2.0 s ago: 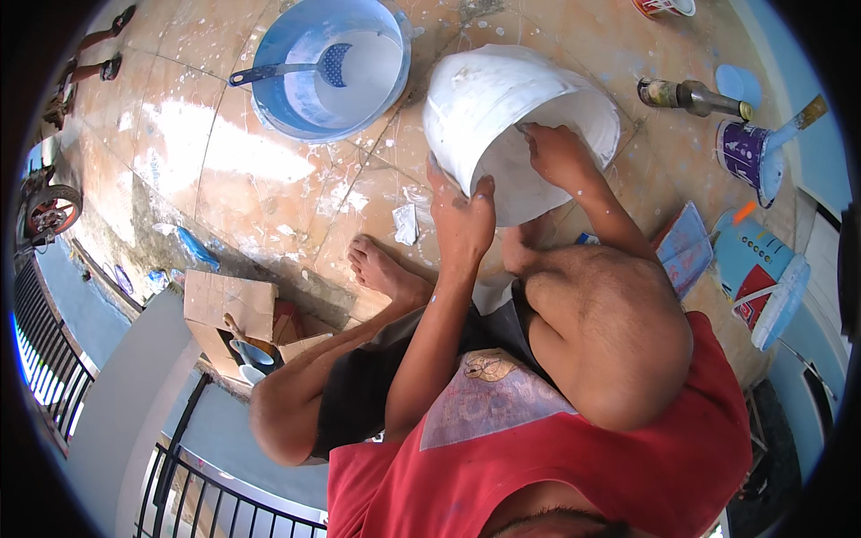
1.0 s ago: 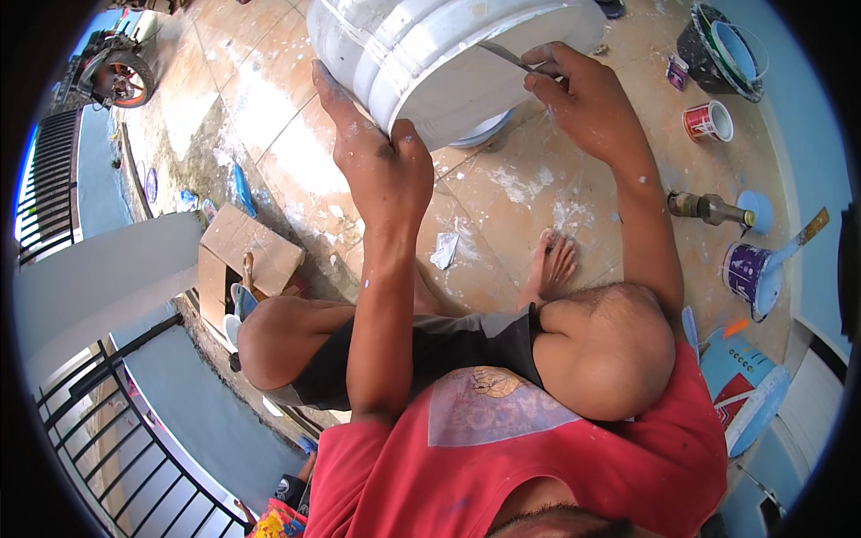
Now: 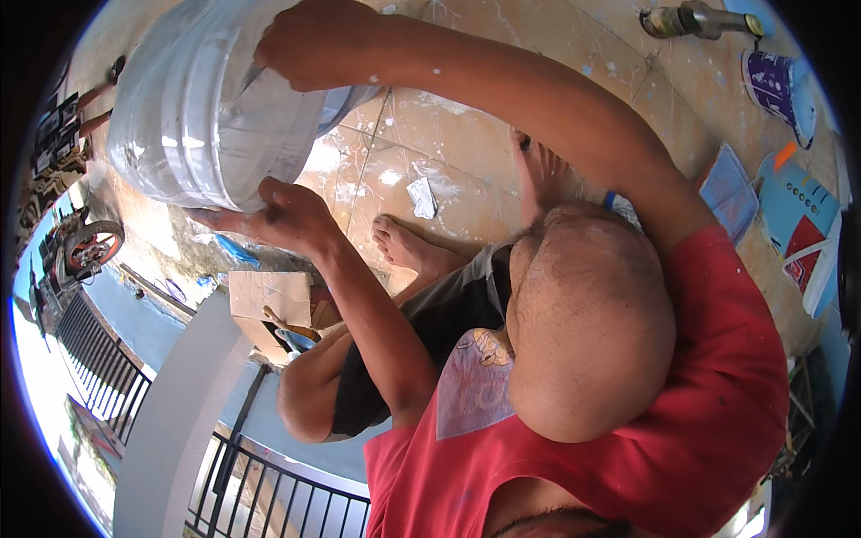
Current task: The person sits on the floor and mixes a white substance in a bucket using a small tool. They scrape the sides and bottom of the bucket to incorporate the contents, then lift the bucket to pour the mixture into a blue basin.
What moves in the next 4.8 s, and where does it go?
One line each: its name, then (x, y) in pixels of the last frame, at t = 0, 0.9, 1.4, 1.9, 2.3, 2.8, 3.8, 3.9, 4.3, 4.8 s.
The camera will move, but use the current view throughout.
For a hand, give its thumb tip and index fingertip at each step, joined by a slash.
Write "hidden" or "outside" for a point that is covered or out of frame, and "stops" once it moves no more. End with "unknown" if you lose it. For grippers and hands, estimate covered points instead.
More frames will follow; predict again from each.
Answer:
white cut plastic bucket: (215, 105) (219, 100) (215, 108) (216, 103) (216, 107) (216, 102) (215, 111) (214, 105) (215, 128) (247, 155)
left hand: (264, 182)/(188, 205) (269, 178)/(189, 200) (264, 178)/(185, 201) (269, 179)/(190, 199) (266, 175)/(188, 199) (274, 174)/(191, 196) (271, 172)/(188, 201) (270, 170)/(188, 198) (274, 173)/(190, 193) (278, 167)/(190, 196)
right hand: (294, 70)/(287, 61) (266, 51)/(267, 45) (247, 59)/(244, 53) (253, 73)/(249, 70) (259, 50)/(264, 49) (254, 49)/(256, 50) (286, 62)/(289, 62) (274, 48)/(278, 49) (294, 49)/(299, 50) (317, 39)/(319, 38)

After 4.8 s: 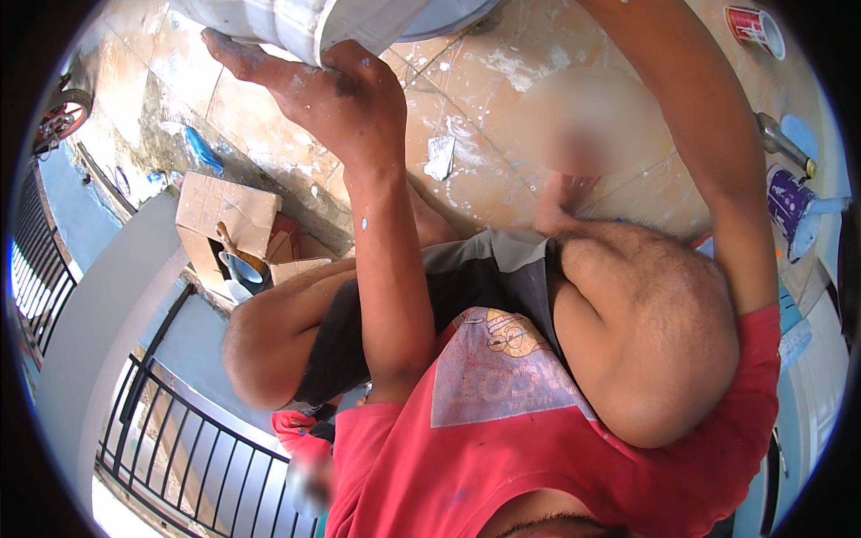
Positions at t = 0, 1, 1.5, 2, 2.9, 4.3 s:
white cut plastic bucket: (309, 20) (328, 23) (322, 18) (332, 15) (321, 13) (358, 12)
left hand: (333, 55)/(205, 43) (347, 47)/(223, 22) (337, 46)/(229, 4) (344, 50)/(232, 9) (345, 38)/(224, 33) (377, 33)/(348, 16)

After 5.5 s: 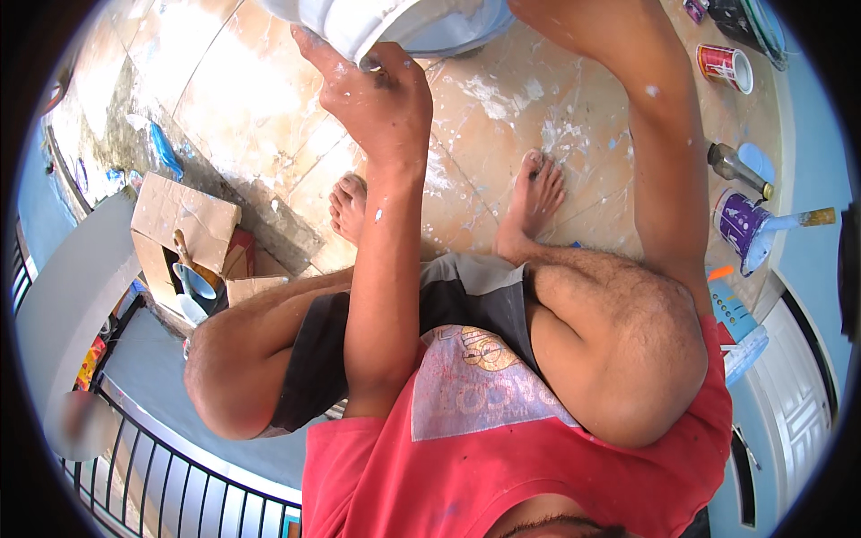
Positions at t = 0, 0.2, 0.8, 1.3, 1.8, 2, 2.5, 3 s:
small metal scraper: hidden hidden (484, 13) (497, 9) (509, 5) (514, 5) (527, 4) (506, 12)
left hand: (381, 39)/(369, 15) (382, 44)/(349, 22) (382, 43)/(358, 18) (378, 42)/(297, 22) (379, 49)/(297, 28) (380, 44)/(297, 23) (381, 46)/(298, 29) (374, 45)/(293, 23)
right hand: outside outside (527, 37)/(522, 30) outside (551, 29)/(548, 26) (515, 8)/(512, 4) (544, 18)/(541, 9) (517, 19)/(518, 12)

